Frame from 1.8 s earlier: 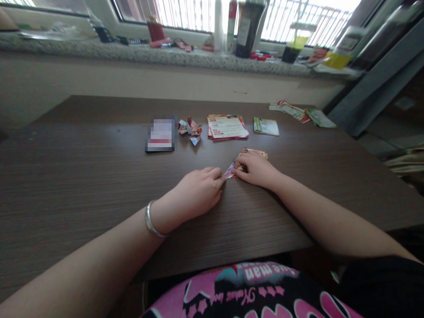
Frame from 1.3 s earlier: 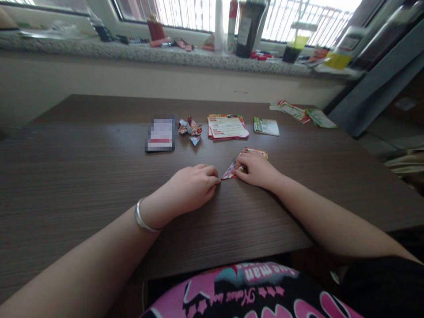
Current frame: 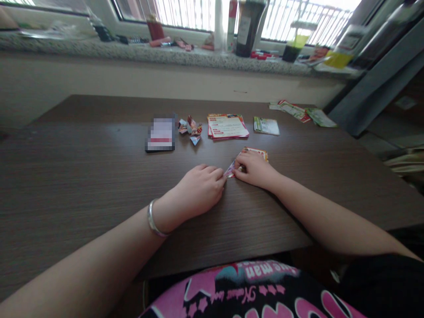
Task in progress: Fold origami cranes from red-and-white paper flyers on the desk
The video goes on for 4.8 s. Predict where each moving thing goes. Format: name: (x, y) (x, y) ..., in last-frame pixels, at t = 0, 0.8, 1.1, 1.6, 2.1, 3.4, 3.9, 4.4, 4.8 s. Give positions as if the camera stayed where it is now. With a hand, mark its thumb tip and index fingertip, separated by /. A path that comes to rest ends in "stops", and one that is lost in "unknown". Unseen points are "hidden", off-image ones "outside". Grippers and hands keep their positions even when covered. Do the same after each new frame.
red-and-white square paper flyer: (241, 163) (234, 157) (231, 154) (234, 152) (233, 152) (234, 154) (231, 158) (225, 166) (225, 171)
left hand: (223, 187)/(225, 182) (221, 189)/(229, 175) (219, 186)/(226, 175) (221, 185)/(228, 174) (222, 184)/(228, 173) (218, 185)/(218, 184) (224, 185)/(224, 189) (221, 188)/(221, 157) (223, 200)/(225, 169)
right hand: (234, 171)/(237, 172) (232, 169)/(232, 159) (233, 168)/(227, 164) (236, 173)/(226, 172) (237, 171)/(228, 172) (258, 155)/(251, 157) (249, 158)/(245, 152) (239, 168)/(235, 157) (242, 159)/(236, 161)

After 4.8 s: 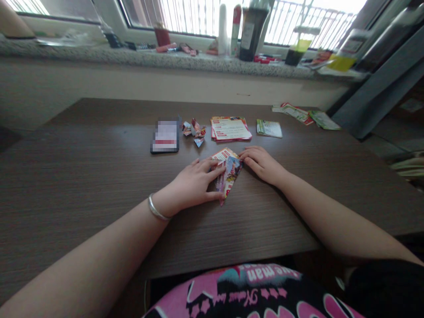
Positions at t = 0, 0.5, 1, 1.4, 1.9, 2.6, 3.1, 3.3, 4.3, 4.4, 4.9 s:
red-and-white square paper flyer: (227, 170) (228, 176) (228, 178) (228, 176) (226, 176) (225, 172) (225, 163) stops
left hand: (225, 198)/(228, 169) (221, 189)/(225, 169) (221, 185)/(222, 156) (216, 166)/(219, 161) (212, 180)/(219, 174) (206, 180)/(204, 179) (206, 172)/(198, 176) (211, 169)/(200, 174) (207, 170)/(200, 167) (205, 170)/(200, 168) (208, 167)/(204, 167)
right hand: (243, 159)/(238, 161) (242, 167)/(243, 173) (240, 183)/(228, 172) (240, 189)/(228, 168) (244, 189)/(234, 172) (246, 176)/(242, 177) (245, 169)/(247, 174) (244, 167)/(249, 173) (243, 169)/(250, 170) (245, 170)/(250, 170) (247, 167)/(248, 166)

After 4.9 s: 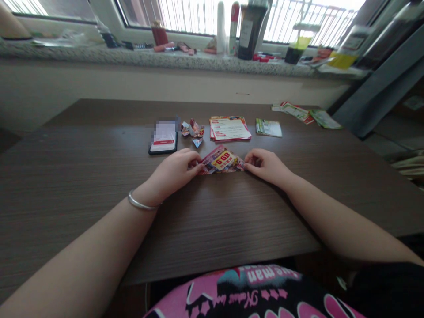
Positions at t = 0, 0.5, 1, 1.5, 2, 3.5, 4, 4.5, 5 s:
left hand: (205, 167)/(200, 167) (209, 174)/(213, 174) (210, 189)/(216, 177) (217, 194)/(222, 184) (216, 199)/(216, 187) (214, 171)/(208, 176) (210, 170)/(205, 176) stops
right hand: (245, 166)/(246, 166) (243, 175)/(241, 177) (241, 180)/(238, 181) (238, 182)/(232, 182) (237, 179)/(234, 180) (234, 177)/(232, 177) (234, 176)/(231, 177) (232, 178)/(227, 176) (232, 178)/(227, 175)

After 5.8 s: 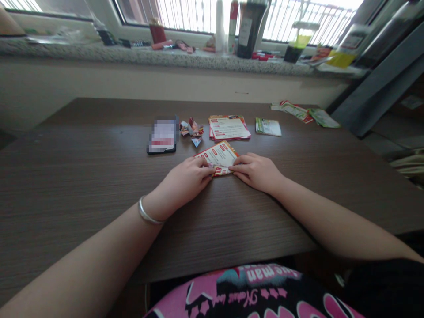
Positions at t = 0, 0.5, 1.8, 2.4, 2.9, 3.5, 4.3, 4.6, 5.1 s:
left hand: (213, 176)/(218, 174) (213, 176)/(216, 176) (215, 177)/(218, 171) (219, 182)/(221, 170) (220, 182)/(225, 169) (220, 182)/(226, 172) (218, 185)/(225, 174) stops
right hand: (235, 174)/(229, 171) (235, 174)/(229, 171) (234, 170)/(231, 169) (235, 171)/(232, 170) (236, 174)/(230, 172) (236, 176)/(230, 175) (251, 172)/(248, 174) (256, 172)/(251, 174) (250, 164)/(244, 166)

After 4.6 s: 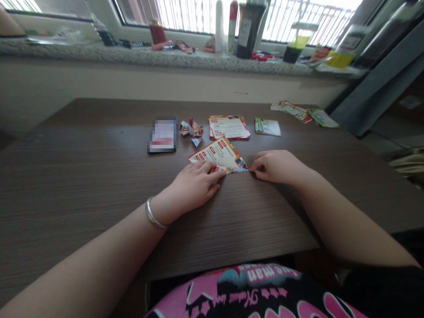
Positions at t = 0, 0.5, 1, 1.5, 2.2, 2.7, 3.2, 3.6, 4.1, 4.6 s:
left hand: (219, 184)/(226, 173) (219, 185)/(227, 173) (221, 184)/(229, 171) (221, 183)/(228, 172) (209, 180)/(213, 178) (204, 178)/(206, 180) (216, 180)/(228, 172) (206, 177)/(219, 175) (206, 181)/(210, 183) (206, 181)/(208, 179)
right hand: (257, 171)/(252, 173) (251, 164)/(245, 165) (240, 176)/(231, 174) (238, 175)/(233, 175) (240, 174)/(232, 174) (240, 176)/(233, 175) (236, 180)/(225, 173) (241, 175)/(233, 175) (253, 170)/(244, 176) (257, 167)/(253, 173)

